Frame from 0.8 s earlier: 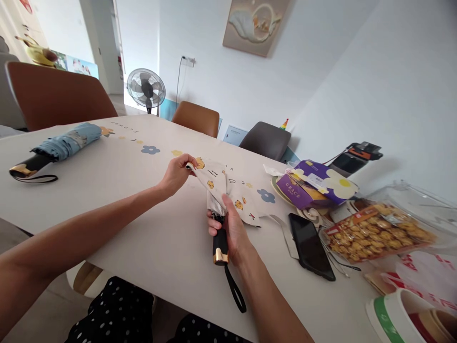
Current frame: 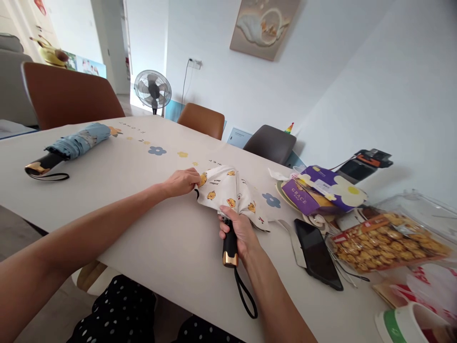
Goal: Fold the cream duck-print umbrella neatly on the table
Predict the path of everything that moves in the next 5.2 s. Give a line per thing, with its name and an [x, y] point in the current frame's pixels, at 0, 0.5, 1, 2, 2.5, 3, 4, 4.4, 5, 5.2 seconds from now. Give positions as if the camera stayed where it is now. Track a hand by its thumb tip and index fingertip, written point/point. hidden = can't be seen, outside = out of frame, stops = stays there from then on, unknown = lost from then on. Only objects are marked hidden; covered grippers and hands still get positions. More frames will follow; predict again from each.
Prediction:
cream duck-print umbrella: [228, 199] [230, 200] [241, 201] [233, 196] [244, 206] [240, 196] [236, 198] [232, 196] [231, 200] [227, 200]
left hand: [190, 183]/[198, 189] [197, 179]/[206, 184] unknown
right hand: [221, 205]/[224, 212] [220, 208]/[223, 214] [222, 213]/[226, 218] [215, 209]/[215, 213] [226, 203]/[227, 206] [227, 199]/[228, 199] [222, 203]/[224, 207] [236, 197]/[226, 207] [224, 203]/[225, 211] [220, 207]/[222, 215]

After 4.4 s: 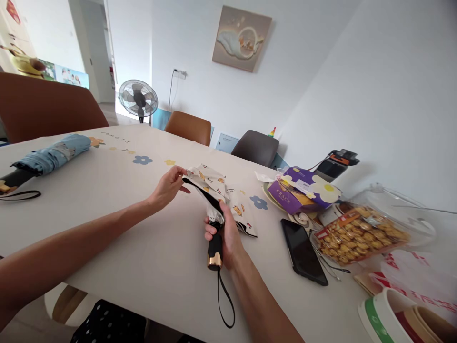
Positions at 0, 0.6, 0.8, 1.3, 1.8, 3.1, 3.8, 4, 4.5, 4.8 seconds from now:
cream duck-print umbrella: [218, 201] [217, 205] [214, 205] [214, 206] [212, 207] [224, 203] [219, 203] [227, 208] [226, 196] [227, 199]
left hand: [185, 179]/[187, 174] [187, 184]/[189, 179] [187, 190]/[188, 184] [153, 166]/[149, 157] [204, 171]/[200, 177] [226, 178]/[225, 185] [222, 181]/[221, 190] [216, 179]/[211, 174] [247, 224]/[257, 231] [257, 217]/[258, 223]
right hand: [221, 202]/[213, 213] [210, 209]/[212, 217] [206, 213]/[209, 221] [204, 215]/[207, 222] [203, 217]/[205, 224] [208, 218]/[212, 223] [204, 212]/[204, 215] stops

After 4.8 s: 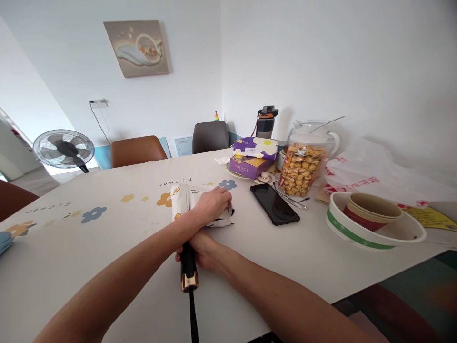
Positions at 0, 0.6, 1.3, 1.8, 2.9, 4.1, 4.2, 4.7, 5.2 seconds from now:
cream duck-print umbrella: [189, 204] [191, 214] [187, 206] [189, 203] [178, 215] [168, 213] [169, 215] [192, 215] [184, 207]
left hand: [224, 202]/[227, 206] [155, 199]/[160, 185] [141, 195]/[143, 190] [133, 196]/[140, 196] [142, 198]/[140, 197] [160, 189]/[172, 190] [163, 191]/[178, 195] [181, 199]/[182, 190] [222, 206]/[225, 210]
right hand: [177, 228]/[175, 229] [173, 229]/[174, 230] [191, 205]/[182, 223] [183, 212]/[186, 222] [173, 225]/[182, 229] [159, 237]/[158, 230] [157, 240]/[156, 240] [169, 229]/[172, 232] [173, 237]/[174, 233]

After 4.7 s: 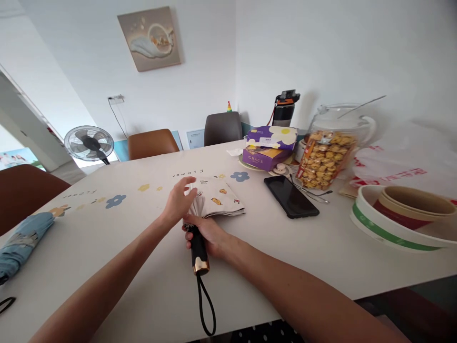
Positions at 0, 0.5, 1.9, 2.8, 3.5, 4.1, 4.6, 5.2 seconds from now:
cream duck-print umbrella: [205, 204] [197, 197] [194, 201] [190, 202] [201, 201] [202, 202] [203, 200] [195, 200]
left hand: [194, 188]/[196, 180] [235, 197]/[238, 201] [147, 205]/[145, 198] [136, 200]/[132, 196] [142, 209]/[156, 206] [188, 171]/[187, 175] [169, 175]/[174, 179] [180, 177]/[193, 181]
right hand: [183, 216]/[186, 219] [187, 224]/[187, 220] [184, 216]/[188, 218] [183, 213]/[190, 219] [191, 217]/[197, 217] [187, 224]/[193, 222] [187, 216]/[192, 218] [182, 225]/[185, 224]

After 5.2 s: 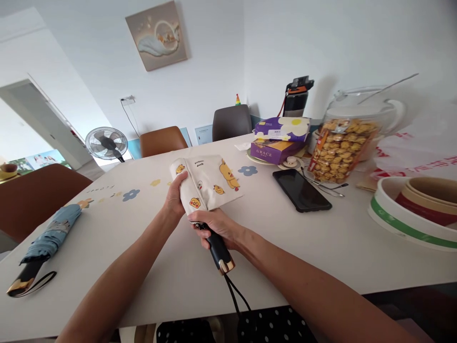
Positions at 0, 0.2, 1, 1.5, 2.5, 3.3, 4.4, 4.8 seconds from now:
cream duck-print umbrella: [202, 193] [199, 192] [207, 195] [214, 195] [216, 193] [206, 193] [213, 194] [208, 196]
right hand: [189, 216]/[192, 216] [188, 213]/[186, 212] [190, 211]/[193, 207] [195, 213]/[197, 210] [197, 210]/[199, 211] [203, 195]/[203, 204] [200, 210]/[203, 211] [195, 216]/[199, 216]

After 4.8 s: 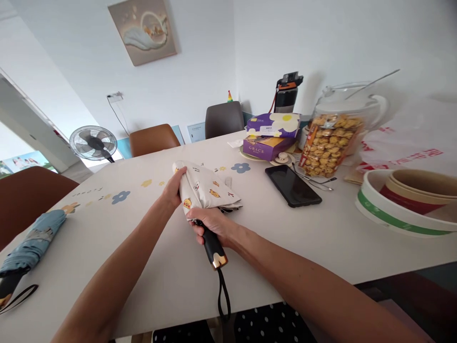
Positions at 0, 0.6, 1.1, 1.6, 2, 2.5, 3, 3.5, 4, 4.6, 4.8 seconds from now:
left hand: [188, 168]/[195, 174] [181, 165]/[191, 170] [188, 171]/[183, 167] [228, 189]/[237, 185] [231, 186]/[236, 188] [202, 170]/[203, 166] [155, 194]/[156, 188] [143, 200]/[142, 197] [141, 203]/[144, 198] [150, 202]/[161, 198] [183, 195]/[186, 184]
right hand: [187, 216]/[192, 216] [182, 209]/[179, 211] [190, 206]/[194, 206] [188, 214]/[190, 211] [191, 217]/[191, 212] [187, 220]/[190, 218] [185, 214]/[188, 214] [193, 193]/[195, 206] [190, 207]/[194, 209] [192, 211]/[199, 210] [191, 211]/[195, 210]

